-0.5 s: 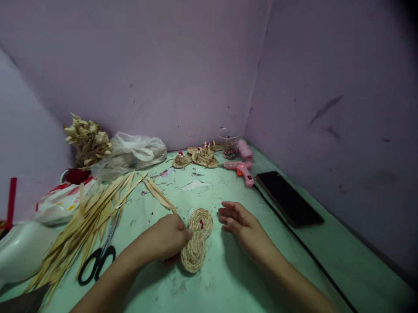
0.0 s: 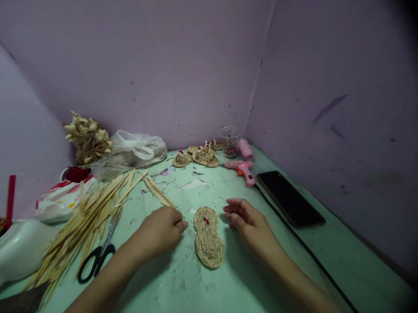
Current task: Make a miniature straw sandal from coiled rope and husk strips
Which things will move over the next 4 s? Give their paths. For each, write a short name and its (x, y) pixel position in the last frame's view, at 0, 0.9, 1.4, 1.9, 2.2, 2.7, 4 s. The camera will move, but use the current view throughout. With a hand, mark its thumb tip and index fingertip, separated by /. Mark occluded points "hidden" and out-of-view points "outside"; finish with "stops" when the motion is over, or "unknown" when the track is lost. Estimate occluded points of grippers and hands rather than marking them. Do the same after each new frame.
small bunch of husk strips: (159, 193) (159, 193) (159, 193) (159, 193) (159, 193) (159, 193) (152, 184)
left hand: (191, 226)/(179, 240) (166, 187)/(154, 204) (174, 192)/(172, 193) (188, 203)/(181, 219) (158, 188)/(149, 202) (147, 198)/(141, 203) (155, 207)/(159, 204)
right hand: (229, 215)/(226, 206) (232, 207)/(228, 206) (233, 206)/(230, 205) (225, 217)/(221, 217) (245, 198)/(238, 207) (243, 200)/(240, 200) (199, 222)/(200, 213)

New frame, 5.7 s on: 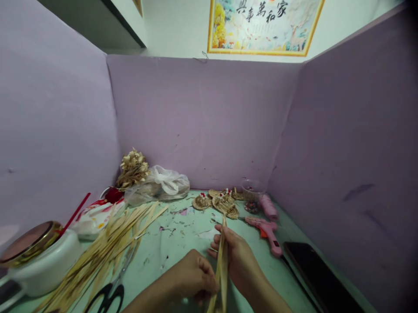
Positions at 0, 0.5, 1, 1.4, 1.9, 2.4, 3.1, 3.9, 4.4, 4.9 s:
small bunch of husk strips: (221, 265) (231, 270) (219, 273) (220, 281) (214, 289) (218, 290) (219, 292) (222, 291) (222, 294) (226, 292)
left hand: (222, 288)/(217, 294) (143, 226)/(145, 227) (199, 261)/(202, 269) (207, 245)/(204, 251) (206, 236)/(198, 240) (206, 240)/(201, 239) (204, 234)/(197, 237) (202, 233)/(199, 234) (203, 237)/(201, 242) (204, 238)/(201, 231)
right hand: (224, 224)/(219, 227) (225, 227)/(225, 231) (221, 229)/(217, 229) (214, 233)/(212, 237) (201, 241)/(196, 250) (201, 240)/(199, 253) (202, 239)/(193, 254) (203, 240)/(199, 250) (202, 241)/(197, 256) (202, 242)/(202, 256)

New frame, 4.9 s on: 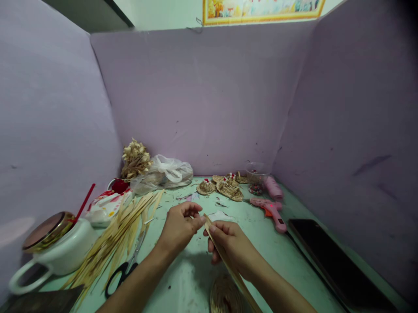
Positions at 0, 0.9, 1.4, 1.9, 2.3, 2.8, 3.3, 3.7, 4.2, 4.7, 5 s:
small bunch of husk strips: (230, 265) (238, 234) (251, 254) (251, 257) (246, 258) (218, 218) (209, 231) (209, 231) (234, 259) (223, 272) (220, 283)
black-handled scissors: (129, 266) (129, 266) (131, 270) (135, 249) (111, 240) (194, 239) (194, 245) (192, 244) (168, 224) (140, 238) (140, 238)
left hand: (207, 219)/(203, 214) (217, 278)/(211, 269) (121, 278)/(130, 274) (134, 260)/(137, 237) (120, 251)/(116, 229) (188, 248)/(193, 226) (188, 255)/(197, 228) (186, 255)/(199, 232) (164, 237)/(169, 237) (174, 227)/(171, 241) (201, 239)/(202, 235)
right hand: (205, 223)/(205, 236) (222, 217)/(225, 215) (225, 204)/(226, 213) (222, 208)/(222, 216) (217, 212)/(217, 220) (215, 216)/(216, 226) (208, 228)/(210, 242) (207, 228)/(210, 242) (207, 224)/(209, 234) (202, 230)/(203, 238) (195, 242)/(198, 254)

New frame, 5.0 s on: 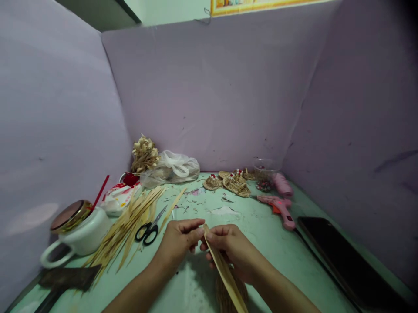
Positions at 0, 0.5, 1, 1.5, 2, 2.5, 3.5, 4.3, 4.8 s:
small bunch of husk strips: (225, 272) (224, 261) (237, 230) (237, 239) (229, 266) (230, 253) (235, 253) (245, 279) (243, 280)
ball of red yarn: (131, 179) (131, 179) (143, 175) (159, 171) (185, 239) (190, 271) (178, 274) hidden hidden
left hand: (208, 230)/(208, 227) (212, 229)/(212, 233) (140, 171)/(135, 169) (162, 174)/(157, 167) (178, 231)/(192, 223) (188, 272)/(203, 261) (180, 275)/(192, 267) (187, 278)/(195, 284) (189, 267)/(192, 272)
right hand: (202, 233)/(204, 244) (207, 232)/(207, 238) (225, 210)/(223, 219) (221, 209)/(220, 218) (209, 229)/(210, 233) (213, 221)/(215, 223) (226, 213)/(228, 214) (227, 214)/(231, 216) (219, 220)/(221, 223)

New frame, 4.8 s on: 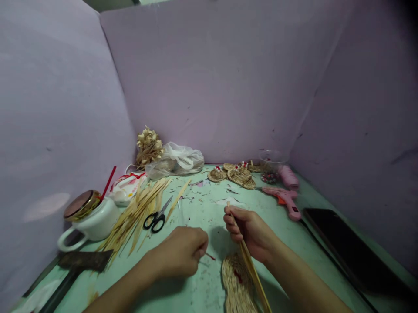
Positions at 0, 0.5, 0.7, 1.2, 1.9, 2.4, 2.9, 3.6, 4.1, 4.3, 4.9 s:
small bunch of husk strips: (251, 265) (232, 251) (226, 249) (211, 230) (255, 256) (258, 247) (267, 258) (228, 264) (222, 276) (219, 270) (221, 273)
left hand: (197, 252)/(200, 257) (198, 233)/(200, 238) (198, 234)/(202, 241) (201, 231)/(207, 237) (204, 232)/(203, 239) (204, 238)/(204, 246) (209, 240)/(208, 252) (213, 224)/(212, 233) (206, 228)/(203, 231) (203, 231)/(203, 233) (208, 234)/(209, 234)
right hand: (226, 210)/(228, 213) (210, 219)/(209, 229) (207, 222)/(205, 234) (206, 228)/(211, 245) (211, 247)/(211, 260) (218, 249)/(220, 257) (218, 233)/(215, 243) (211, 226)/(215, 239) (211, 241)/(215, 238) (214, 251)/(210, 242) (211, 235)/(218, 239)

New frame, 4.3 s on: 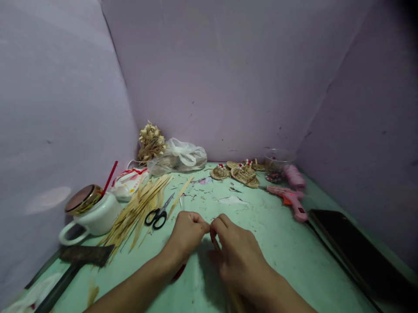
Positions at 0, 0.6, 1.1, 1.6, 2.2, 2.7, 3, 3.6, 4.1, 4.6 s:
small bunch of husk strips: (222, 270) (224, 274) (221, 290) (222, 287) (221, 287) (222, 294) (222, 293) (228, 294) (229, 297) (222, 297)
left hand: (206, 230)/(206, 232) (211, 233)/(212, 233) (205, 250)/(209, 256) (214, 231)/(215, 245) (210, 250)/(216, 253) (210, 253)/(215, 257) (213, 240)/(222, 233) (214, 250)/(223, 250) (213, 248)/(219, 253) (202, 251)/(210, 244)
right hand: (217, 251)/(213, 240) (215, 234)/(222, 239) (222, 248)/(222, 247) (220, 247)/(219, 254) (219, 250)/(219, 252) (221, 250)/(221, 252) (223, 253)/(222, 255) (220, 252)/(215, 259) (222, 252)/(216, 257) (225, 252)/(218, 255)

